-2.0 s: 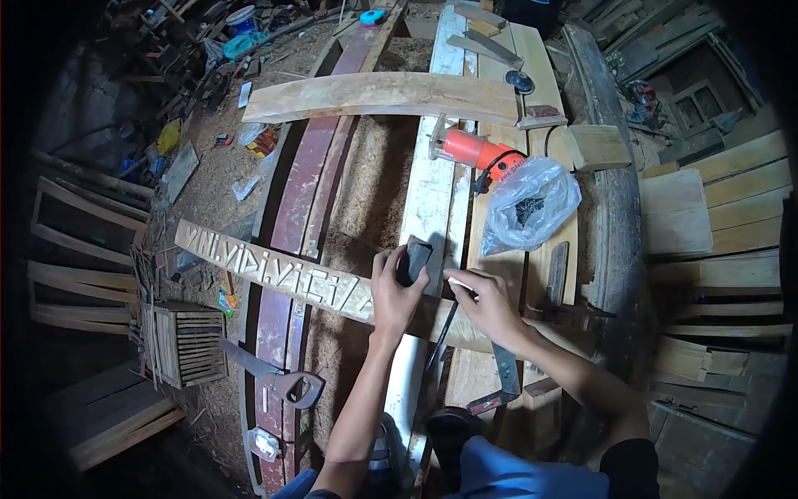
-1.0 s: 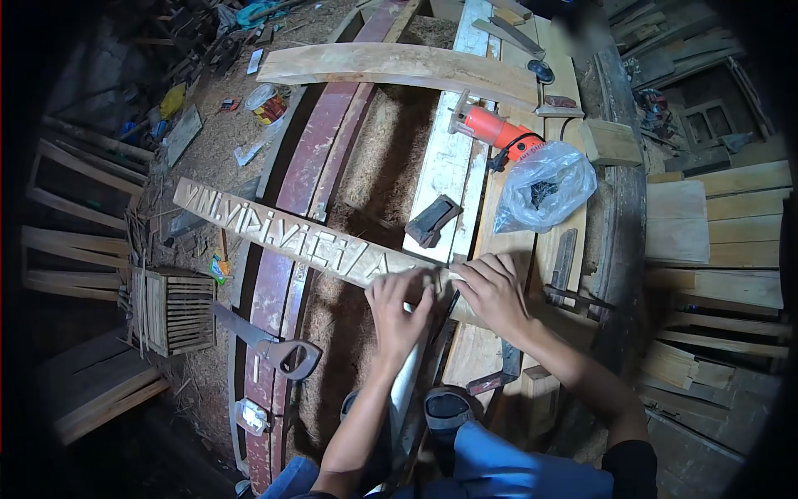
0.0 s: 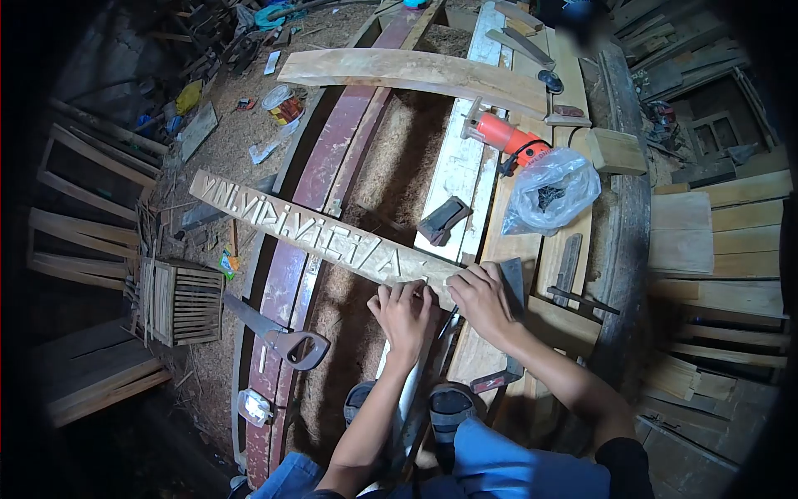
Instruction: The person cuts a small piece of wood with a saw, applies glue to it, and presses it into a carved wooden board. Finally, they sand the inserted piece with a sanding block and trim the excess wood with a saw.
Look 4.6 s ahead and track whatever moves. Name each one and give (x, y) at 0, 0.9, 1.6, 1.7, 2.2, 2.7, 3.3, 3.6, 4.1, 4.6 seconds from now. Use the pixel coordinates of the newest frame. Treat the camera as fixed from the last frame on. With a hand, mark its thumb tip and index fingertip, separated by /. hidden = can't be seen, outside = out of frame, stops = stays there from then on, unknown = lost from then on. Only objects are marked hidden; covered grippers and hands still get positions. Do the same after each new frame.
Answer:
right hand: (454, 286)/(455, 286) (427, 261)/(424, 256) (435, 266)/(427, 265) (434, 267)/(427, 265) (437, 278)/(429, 263) (436, 275)/(430, 262) (435, 273)/(431, 258) (445, 279)/(441, 258) stops

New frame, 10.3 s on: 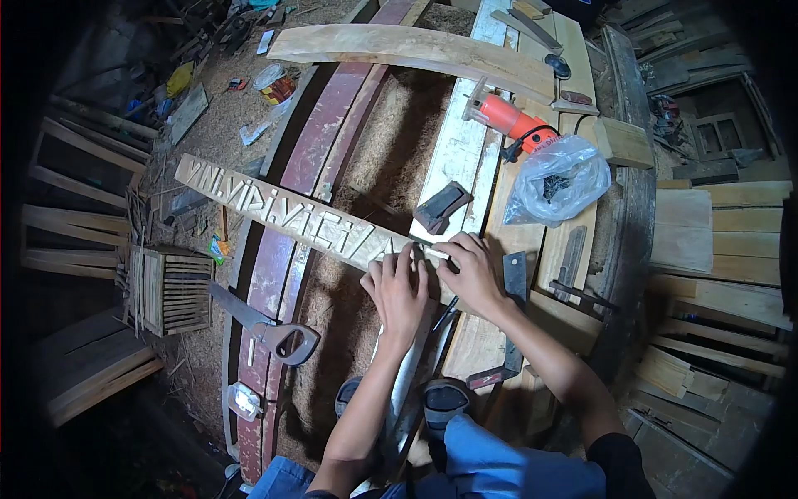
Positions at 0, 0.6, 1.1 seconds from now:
left hand: (420, 263)/(407, 241) (424, 264)/(419, 254) (424, 267)/(413, 249)

